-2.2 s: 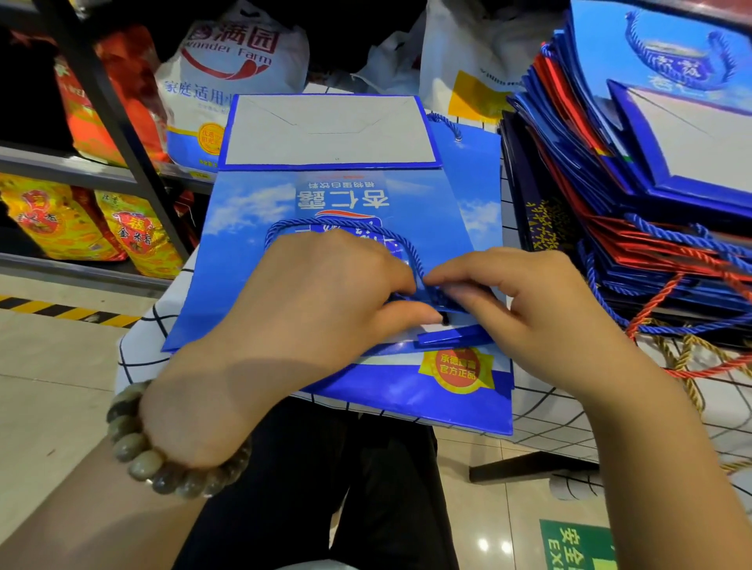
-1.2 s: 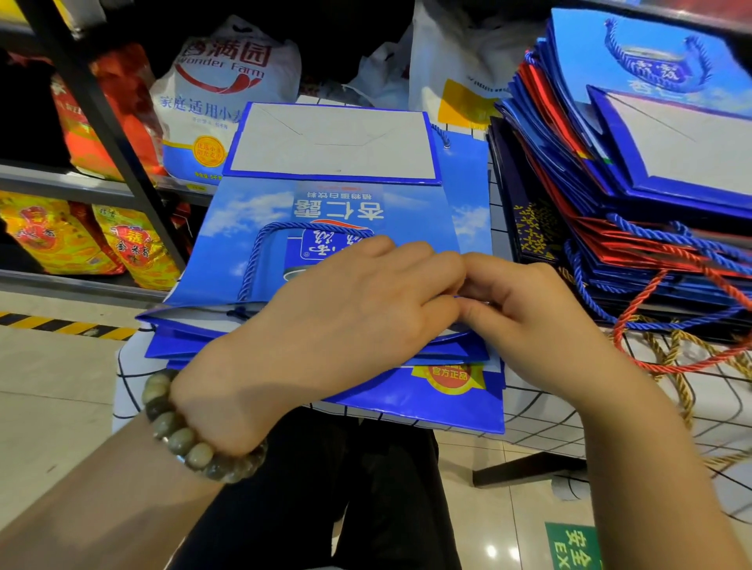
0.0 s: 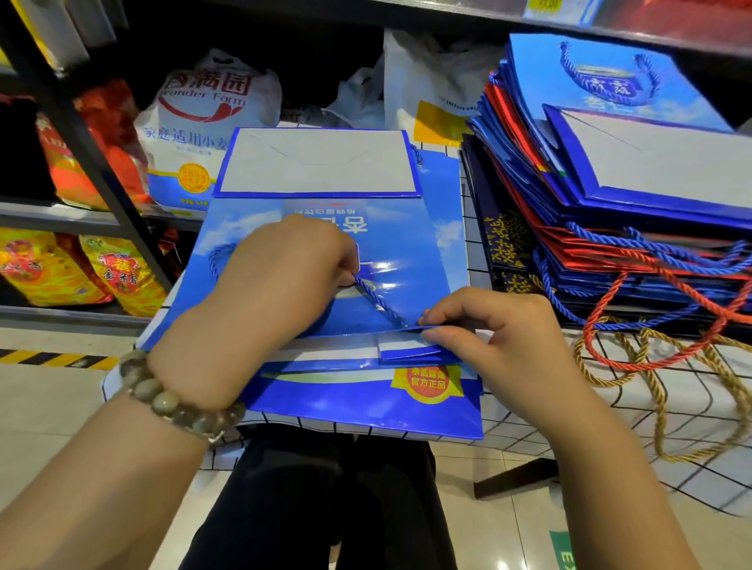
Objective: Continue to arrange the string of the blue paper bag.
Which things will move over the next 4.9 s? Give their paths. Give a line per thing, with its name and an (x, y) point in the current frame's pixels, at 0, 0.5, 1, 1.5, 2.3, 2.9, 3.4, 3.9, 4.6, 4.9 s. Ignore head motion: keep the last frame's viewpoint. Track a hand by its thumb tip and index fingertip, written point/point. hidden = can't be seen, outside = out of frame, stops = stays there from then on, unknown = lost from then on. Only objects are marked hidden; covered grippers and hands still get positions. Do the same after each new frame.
blue paper gift bag with rope handles: (323, 233) (348, 224) (356, 166) outside (635, 25) (653, 131) (600, 155) (611, 146) (641, 123) (641, 123)
blue paper gift bag with rope handles: (370, 397) (370, 397) (370, 397) (370, 397) (370, 397) (370, 397) (370, 397) (370, 397) (370, 397) (357, 232)
left hand: (348, 256)/(353, 257) (247, 198)/(303, 219) unknown
right hand: (427, 330)/(422, 329) (507, 263)/(507, 273) (592, 154)/(609, 149) outside/(545, 13) outside (718, 100)/outside (605, 180)/(609, 158) (616, 173)/(628, 156) (371, 178)/(381, 163) (377, 166)/(399, 147)

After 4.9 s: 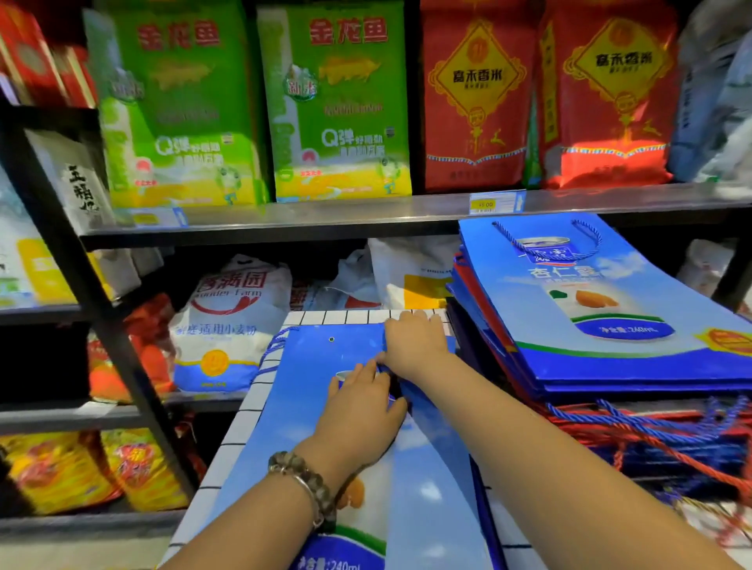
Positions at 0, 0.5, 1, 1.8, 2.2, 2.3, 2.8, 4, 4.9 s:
blue paper gift bag with rope handles: (353, 452) (270, 343) (337, 378) (267, 499) (278, 471) (279, 467) (293, 455) (307, 459) (322, 446)
left hand: (401, 393)/(392, 388) (391, 354)/(375, 340) (379, 464)/(377, 431) (330, 446)/(323, 490) (409, 477)/(393, 472) (404, 482)/(391, 480) (375, 466)/(374, 473) (379, 513)/(347, 540) (421, 465)/(383, 488)
right hand: (372, 348)/(389, 327) (373, 292)/(385, 302) (387, 479)/(381, 460) (379, 354)/(385, 417) (402, 360)/(369, 414) (400, 363)/(364, 417) (390, 544)/(385, 487) (395, 471)/(387, 476) (412, 506)/(422, 503)

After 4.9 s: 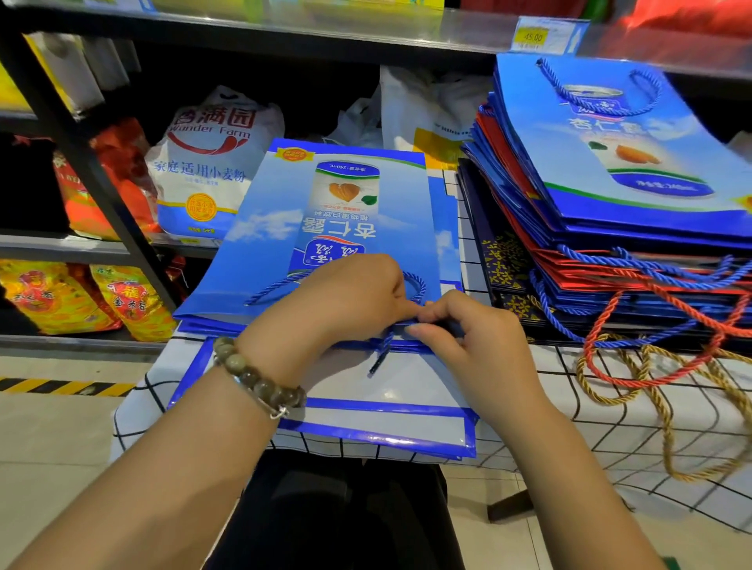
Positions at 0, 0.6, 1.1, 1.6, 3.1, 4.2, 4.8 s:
blue paper gift bag with rope handles: (335, 229) (346, 226) (350, 211) (354, 194) (367, 211) (373, 236) (366, 237)
left hand: (417, 297)/(379, 312) (400, 346)/(400, 258) unknown
right hand: (408, 323)/(416, 325) (440, 281)/(448, 285) unknown

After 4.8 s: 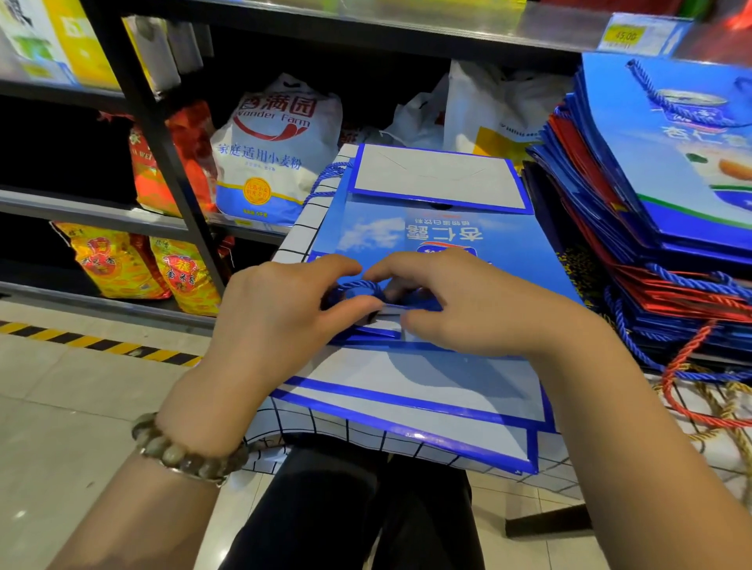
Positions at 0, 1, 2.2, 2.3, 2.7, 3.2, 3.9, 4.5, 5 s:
blue paper gift bag with rope handles: (441, 235) (456, 235) (462, 205) (453, 197) (517, 39) (535, 34) outside (720, 183) (701, 193)
left hand: (382, 297)/(361, 270) (392, 294)/(368, 325) (360, 244)/(389, 204) (359, 216)/(382, 196) outside (402, 36)/outside (705, 134)/(658, 121) (636, 160)/(631, 133) (715, 178)/(695, 144)
right hand: (401, 300)/(355, 278) (397, 301)/(384, 298) (463, 266)/(443, 238) (492, 224)/(477, 194) (656, 165)/(707, 61) outside outside outside (710, 173)/(720, 191)

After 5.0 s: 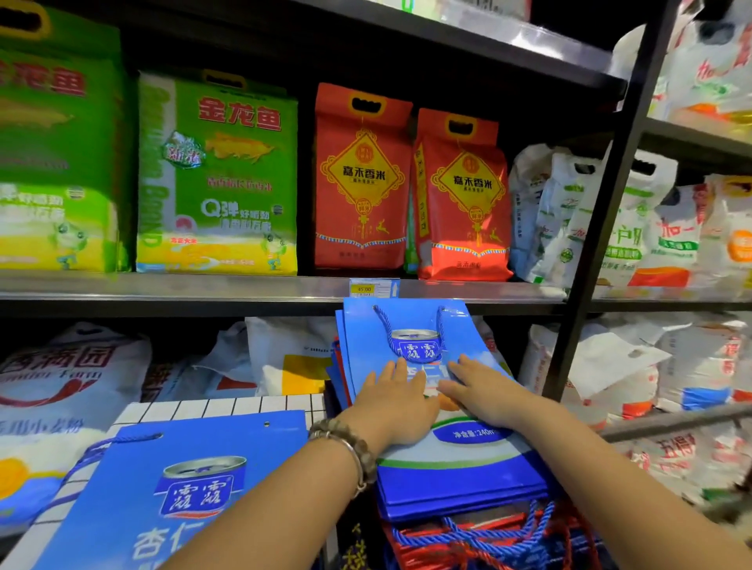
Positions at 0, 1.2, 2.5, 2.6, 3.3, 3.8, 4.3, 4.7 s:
blue paper gift bag with rope handles: (441, 400) (432, 401) (415, 394) stops
blue paper gift bag with rope handles: (176, 511) (176, 511) outside (85, 565) outside outside outside outside
left hand: (438, 393)/(423, 363) (386, 378)/(388, 358) outside/(223, 509) (207, 556)/(205, 485) outside/(249, 550) outside outside outside
right hand: (440, 383)/(455, 391) (419, 362)/(428, 369) (236, 416)/(271, 413) (247, 394)/(276, 404) outside (268, 505)/(282, 523) (237, 538)/(186, 563) outside

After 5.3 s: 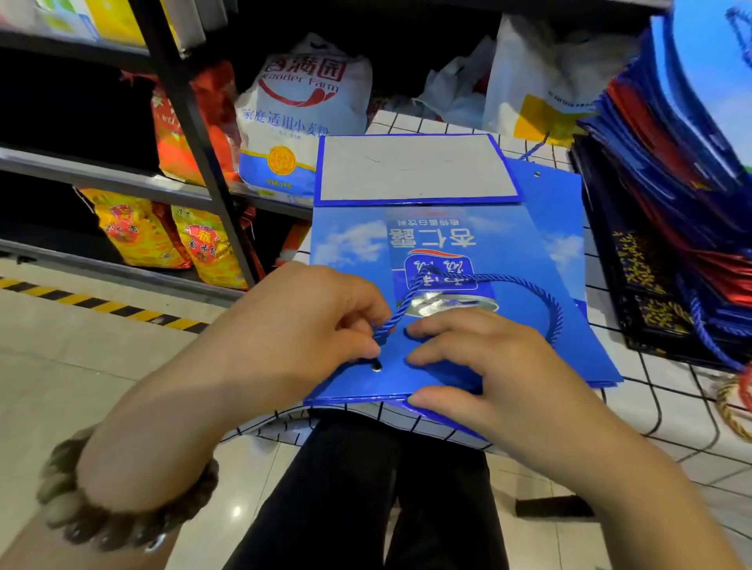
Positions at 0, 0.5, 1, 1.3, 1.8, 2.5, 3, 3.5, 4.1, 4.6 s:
blue paper gift bag with rope handles: (429, 247) (431, 249) (435, 251) (434, 249) (436, 249) (445, 242) (519, 97) (470, 205) (451, 216) (442, 213)
left hand: (386, 345)/(394, 330) (389, 332)/(393, 324) (408, 339)/(445, 253) (390, 307)/(425, 221) (387, 325)/(422, 266) (399, 288)/(412, 257) (455, 281)/(462, 214) (473, 336)/(481, 233) (453, 308)/(465, 279) (427, 338)/(449, 306)
right hand: (409, 400)/(401, 366) (413, 377)/(406, 371) (425, 321)/(425, 331) (393, 347)/(410, 363) (410, 352)/(415, 370) (395, 384)/(405, 322) (581, 143)/(550, 193) (610, 223)/(576, 206) (638, 265)/(644, 259) (500, 320)/(502, 302)

